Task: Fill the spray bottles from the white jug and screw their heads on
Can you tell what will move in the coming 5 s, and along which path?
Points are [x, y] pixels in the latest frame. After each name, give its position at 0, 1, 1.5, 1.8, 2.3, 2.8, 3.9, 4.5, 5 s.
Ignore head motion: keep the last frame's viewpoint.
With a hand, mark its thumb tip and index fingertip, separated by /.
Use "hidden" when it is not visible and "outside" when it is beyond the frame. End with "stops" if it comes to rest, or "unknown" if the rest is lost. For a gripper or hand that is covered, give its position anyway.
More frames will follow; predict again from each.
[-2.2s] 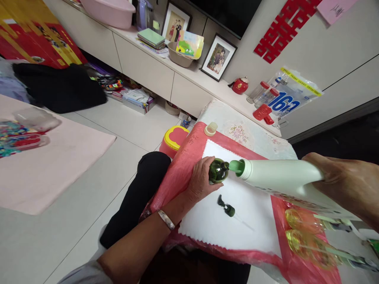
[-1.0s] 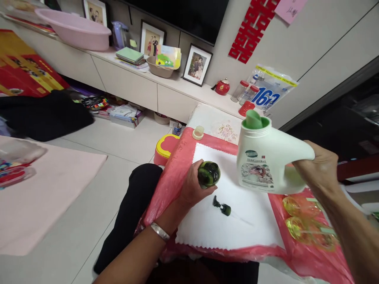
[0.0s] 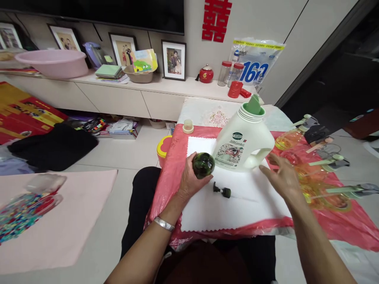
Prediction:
dark green pump head with tube: [223, 191] [239, 139] [214, 145] [208, 150] [209, 154] [209, 154] [203, 155] [204, 156] [205, 153]
left hand: [210, 176]/[195, 153] [212, 177]/[196, 153] [211, 177]/[196, 153] [212, 176]/[196, 154] [212, 175]/[196, 154] [195, 173]/[197, 155] [202, 160]/[204, 159] [204, 160]/[204, 157] [205, 160]/[204, 158]
right hand: [258, 165]/[261, 157] [232, 149]/[234, 136] [211, 153]/[210, 147] [207, 158]/[205, 153] [204, 161]/[207, 155] [203, 159]/[208, 154] [208, 163]/[205, 156] stops

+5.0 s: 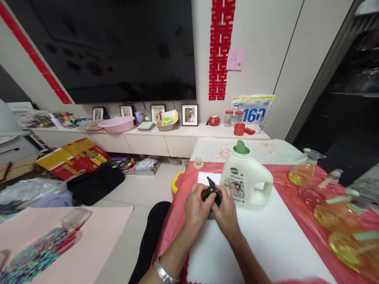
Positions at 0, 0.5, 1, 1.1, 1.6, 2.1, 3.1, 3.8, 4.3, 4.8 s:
round dark green bottle: [210, 202] [212, 204] [211, 205] [214, 206] [289, 220] [287, 215] [298, 217] stops
dark green pump head with tube: [211, 187] [214, 188] [216, 191] [220, 194] [320, 208] [309, 202] stops
left hand: [212, 194]/[210, 192] [212, 194]/[207, 192] [214, 196]/[210, 190] [214, 198]/[208, 185] [222, 228]/[222, 215] [228, 240]/[229, 227] [251, 248]/[260, 215] [257, 247]/[271, 221] [257, 249]/[274, 222] [259, 243]/[276, 216]
right hand: [214, 198]/[213, 189] [211, 197]/[212, 192] [213, 200]/[211, 191] [215, 202]/[215, 192] [300, 210]/[303, 206] [297, 209]/[300, 202] [293, 264]/[313, 233] [311, 273]/[345, 251] [310, 274]/[331, 245] [307, 265]/[329, 236]

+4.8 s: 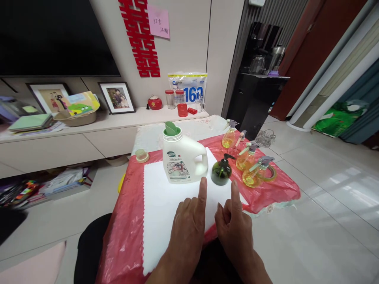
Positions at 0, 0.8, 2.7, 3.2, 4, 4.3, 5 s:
round dark green bottle: [221, 173] [220, 172] [210, 174] [194, 124] [187, 119] stops
dark green pump head with tube: [227, 159] [227, 160] [128, 197] [150, 205] stops
left hand: [197, 207]/[201, 183] [178, 226]/[187, 207] [133, 198]/[136, 192] [153, 206]/[155, 200] stops
right hand: [224, 205]/[232, 181] [213, 178]/[235, 160] [207, 184]/[210, 156] [204, 132]/[188, 111] [203, 117]/[179, 115] [198, 117]/[177, 115] [197, 117]/[176, 115]

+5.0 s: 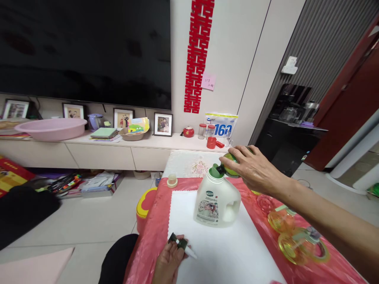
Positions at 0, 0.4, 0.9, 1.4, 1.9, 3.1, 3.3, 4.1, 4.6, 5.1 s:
round dark green bottle: [232, 164] [231, 163] [231, 162] [230, 161] [230, 159] [227, 158] [230, 160] [225, 248] [211, 261] [207, 266]
dark green pump head with tube: [179, 242] [179, 242] [179, 242] [179, 242] [179, 243] [179, 238] [178, 236] [159, 229] [180, 242] [184, 247]
left hand: [182, 246]/[181, 237] [182, 246]/[180, 237] [182, 245]/[180, 237] [182, 246]/[181, 237] [183, 245]/[181, 237] [184, 241]/[181, 232] [184, 240]/[180, 231] [163, 228]/[157, 226] [188, 248]/[184, 231] [195, 255]/[191, 236]
right hand: [242, 166]/[223, 160] [243, 165]/[223, 160] [243, 165]/[223, 161] [242, 165]/[222, 160] [238, 165]/[219, 161] [231, 164]/[218, 161] [236, 165]/[221, 161] [232, 264]/[220, 227] [217, 283]/[208, 234] outside/[205, 237]

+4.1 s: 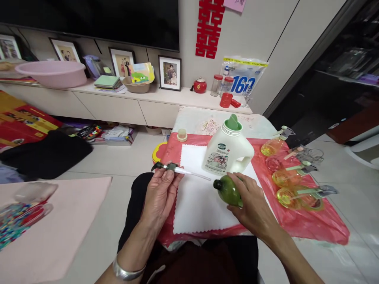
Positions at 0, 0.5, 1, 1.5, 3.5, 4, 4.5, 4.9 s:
round dark green bottle: [230, 191] [216, 197] [212, 200] [209, 205] [191, 135] [194, 128] stops
dark green pump head with tube: [169, 168] [190, 180] [194, 184] [193, 183] [184, 116] [195, 115] stops
clear yellow spray bottle: [290, 198] [290, 198] [290, 198] [290, 198] [290, 198] [290, 198] [292, 196] [266, 201]
grey spray head with pale green trigger: [322, 192] [322, 192] [322, 192] [322, 192] [322, 192] [322, 192] [320, 186] [313, 189]
left hand: [174, 169]/[168, 168] [197, 187]/[193, 174] [202, 192]/[199, 179] [203, 191]/[198, 179] [188, 123]/[187, 116] [197, 119]/[195, 115] [191, 118]/[186, 109] [218, 171]/[223, 169]
right hand: [233, 202]/[227, 176] [218, 211]/[216, 179] [211, 213]/[212, 182] [205, 218]/[211, 183] unknown

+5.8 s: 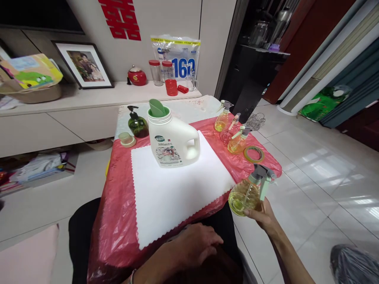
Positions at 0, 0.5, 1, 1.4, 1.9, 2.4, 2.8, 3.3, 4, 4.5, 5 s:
clear yellow spray bottle: [244, 198] [192, 219] [186, 207] [188, 200] [214, 165] [197, 108] [188, 104] [186, 102] [183, 96] [179, 91] [177, 89]
grey spray head with pale green trigger: [264, 174] [192, 193] [174, 179] [157, 186] [71, 175] [124, 189] stops
left hand: [216, 254]/[223, 249] [191, 199]/[200, 183] [180, 201]/[181, 181] [180, 193]/[171, 180] [106, 183]/[112, 170] [137, 193]/[140, 183] stops
right hand: [244, 208]/[241, 186] [197, 243]/[184, 187] [185, 233]/[175, 187] [183, 222]/[176, 181] [206, 174]/[212, 151] [201, 115]/[191, 89] [199, 104]/[179, 86] [200, 95]/[174, 84] [198, 89]/[170, 79] [190, 77]/[163, 79] [181, 79]/[160, 79]

